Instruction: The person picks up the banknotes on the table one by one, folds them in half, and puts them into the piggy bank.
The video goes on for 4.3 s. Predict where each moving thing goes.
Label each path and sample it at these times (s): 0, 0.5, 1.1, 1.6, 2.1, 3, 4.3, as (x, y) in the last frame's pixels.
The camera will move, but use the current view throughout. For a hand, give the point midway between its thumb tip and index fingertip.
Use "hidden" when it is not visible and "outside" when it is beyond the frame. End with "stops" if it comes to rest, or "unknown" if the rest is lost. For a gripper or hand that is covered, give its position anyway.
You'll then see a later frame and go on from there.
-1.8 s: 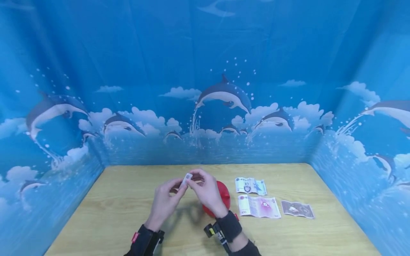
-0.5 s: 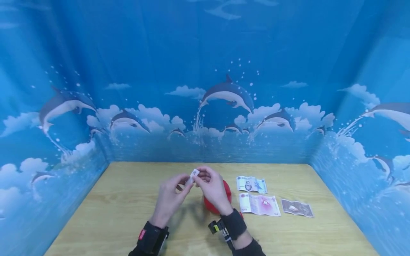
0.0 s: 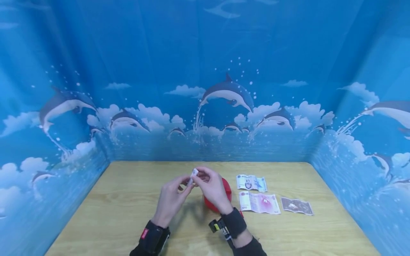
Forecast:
folded pale banknote: (193, 175) (195, 176) (196, 173) (196, 172) (196, 172) (209, 168) (219, 169)
left hand: (192, 183) (192, 181) (192, 180) (193, 180) (194, 179) (205, 177) (216, 179)
right hand: (192, 173) (192, 175) (192, 176) (191, 175) (191, 175) (203, 170) (214, 173)

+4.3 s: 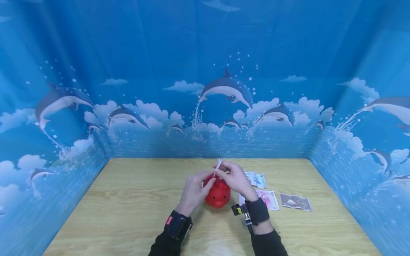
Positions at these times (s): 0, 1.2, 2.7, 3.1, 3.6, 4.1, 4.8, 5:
folded pale banknote: (218, 166) (220, 171) (218, 174) (217, 176) (217, 178) hidden hidden hidden
left hand: (215, 176) (219, 184) stops
right hand: (213, 170) (215, 178) (216, 175) (214, 174) (214, 175) stops

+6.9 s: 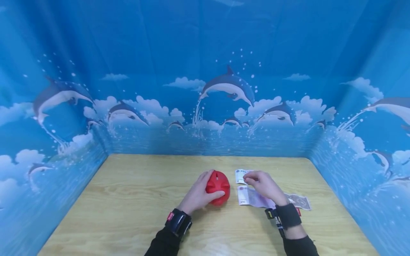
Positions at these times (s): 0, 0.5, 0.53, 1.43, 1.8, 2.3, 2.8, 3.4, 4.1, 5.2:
pink banknote: (256, 198) (256, 198) (256, 198) (256, 198) (256, 198) (258, 197) (256, 198) (256, 199) (256, 193) (255, 187)
left hand: (218, 182) (221, 179) (222, 179) (244, 192) (249, 198) (250, 210) (250, 214) (249, 218) (249, 203) (247, 187)
right hand: (243, 179) (255, 184) (255, 184) (261, 189) (260, 191) (259, 193) (259, 195) (260, 193) (257, 184) (254, 170)

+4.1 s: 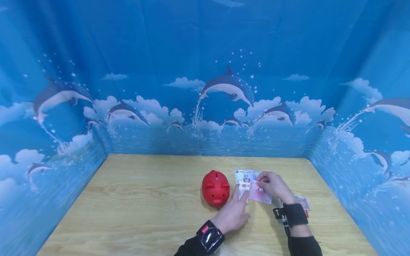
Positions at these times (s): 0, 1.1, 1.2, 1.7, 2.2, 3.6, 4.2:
pink banknote: (255, 192) (253, 184) (253, 183) (251, 184) (248, 178) (243, 176) (244, 177)
left hand: (249, 203) (246, 187) (247, 188) (244, 183) (238, 178) (235, 174) (242, 179)
right hand: (256, 184) (254, 171) (254, 170) (252, 170) (248, 168) (248, 164) (247, 164)

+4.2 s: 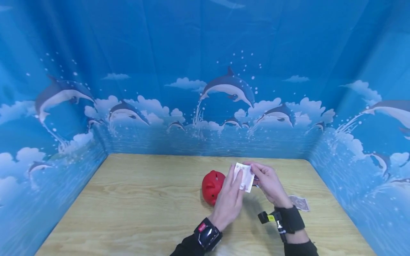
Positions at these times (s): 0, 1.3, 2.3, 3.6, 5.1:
left hand: (242, 179) (233, 173) (230, 172) (237, 175) (239, 180)
right hand: (247, 164) (243, 165) (242, 167) stops

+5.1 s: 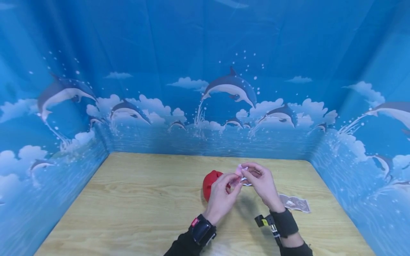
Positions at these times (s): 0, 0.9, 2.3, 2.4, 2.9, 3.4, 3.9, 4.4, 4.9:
pink banknote: (240, 173) (239, 173) (239, 179) (239, 179) (240, 179) (229, 174) (224, 172) (220, 166) (221, 168)
left hand: (240, 180) (237, 178) (236, 179) (237, 179) (238, 184) (225, 182) (222, 180) (218, 174) (220, 177)
right hand: (240, 169) (240, 169) (240, 172) (240, 172) (241, 170) (228, 173) (221, 173) (218, 166) (218, 168)

